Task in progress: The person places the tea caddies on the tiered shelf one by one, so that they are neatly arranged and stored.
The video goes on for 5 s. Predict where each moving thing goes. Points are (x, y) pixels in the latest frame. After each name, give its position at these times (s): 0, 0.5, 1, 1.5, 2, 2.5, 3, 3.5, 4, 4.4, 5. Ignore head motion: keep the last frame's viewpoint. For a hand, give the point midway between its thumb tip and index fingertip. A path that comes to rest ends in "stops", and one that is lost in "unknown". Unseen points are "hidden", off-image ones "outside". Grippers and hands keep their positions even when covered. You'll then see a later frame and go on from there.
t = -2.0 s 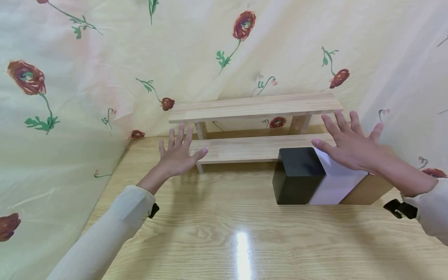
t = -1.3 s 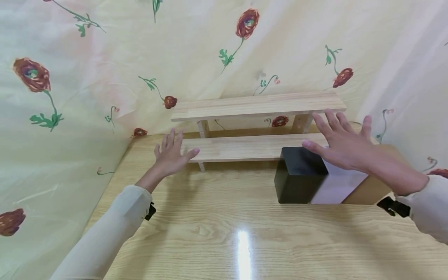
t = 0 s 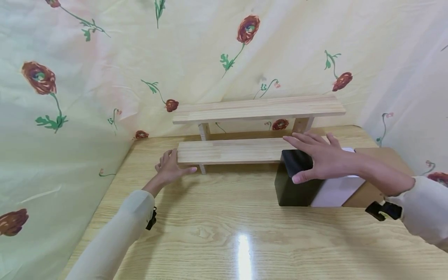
black tea caddy: (299, 179) (299, 179) (298, 178) (297, 177) (294, 176) (288, 174) (281, 171) (268, 164) (253, 155) (243, 138) (229, 130)
right hand: (295, 158) (294, 171) (296, 170) (296, 169) (292, 168) (285, 165) (277, 162) (261, 155) (244, 143) (235, 126) (222, 116)

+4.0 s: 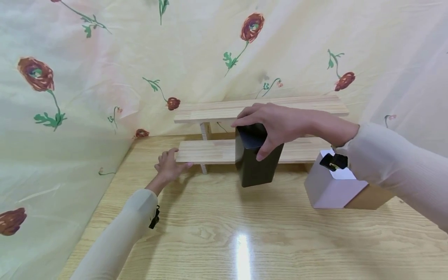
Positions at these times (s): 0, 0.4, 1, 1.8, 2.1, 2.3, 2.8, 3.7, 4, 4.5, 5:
black tea caddy: (258, 154) (248, 137) (232, 129) (225, 130) stops
right hand: (250, 142) (240, 125) (225, 114) (218, 116) (217, 118) (216, 118) (216, 118) (250, 115) (264, 122) (288, 137) (303, 147)

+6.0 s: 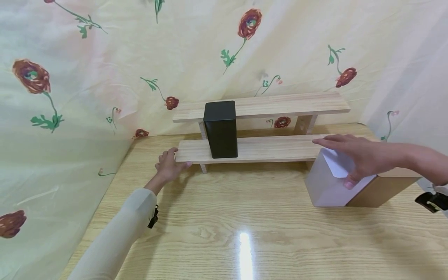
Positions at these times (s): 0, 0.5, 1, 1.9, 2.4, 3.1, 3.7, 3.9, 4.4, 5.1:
white tea caddy: (337, 177) (337, 176) (337, 176) (333, 168) (325, 159) (311, 144) (290, 130) (284, 128) (271, 126) (268, 126)
right hand: (336, 164) (337, 166) (335, 167) (328, 156) (319, 146) (306, 127) (286, 114) (278, 112) (266, 111) (260, 111)

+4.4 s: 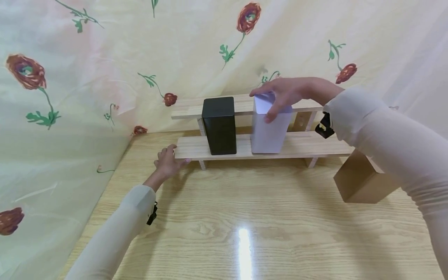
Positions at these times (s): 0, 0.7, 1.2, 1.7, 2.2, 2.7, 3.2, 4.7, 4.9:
right hand: (265, 107) (259, 108) (271, 102) (302, 110) (333, 124) (361, 135) (377, 151) (378, 161) (379, 157)

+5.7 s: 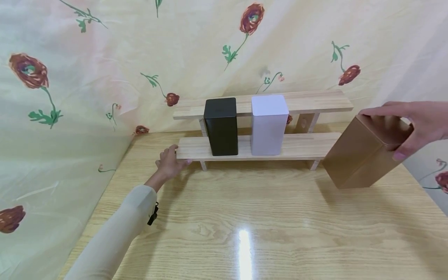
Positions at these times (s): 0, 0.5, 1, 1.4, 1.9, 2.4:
gold tea caddy: (365, 150) (352, 127) (334, 119) (323, 123) (319, 124) (319, 125)
right hand: (385, 133) (370, 107) (345, 106) (331, 105) (327, 114) (327, 115)

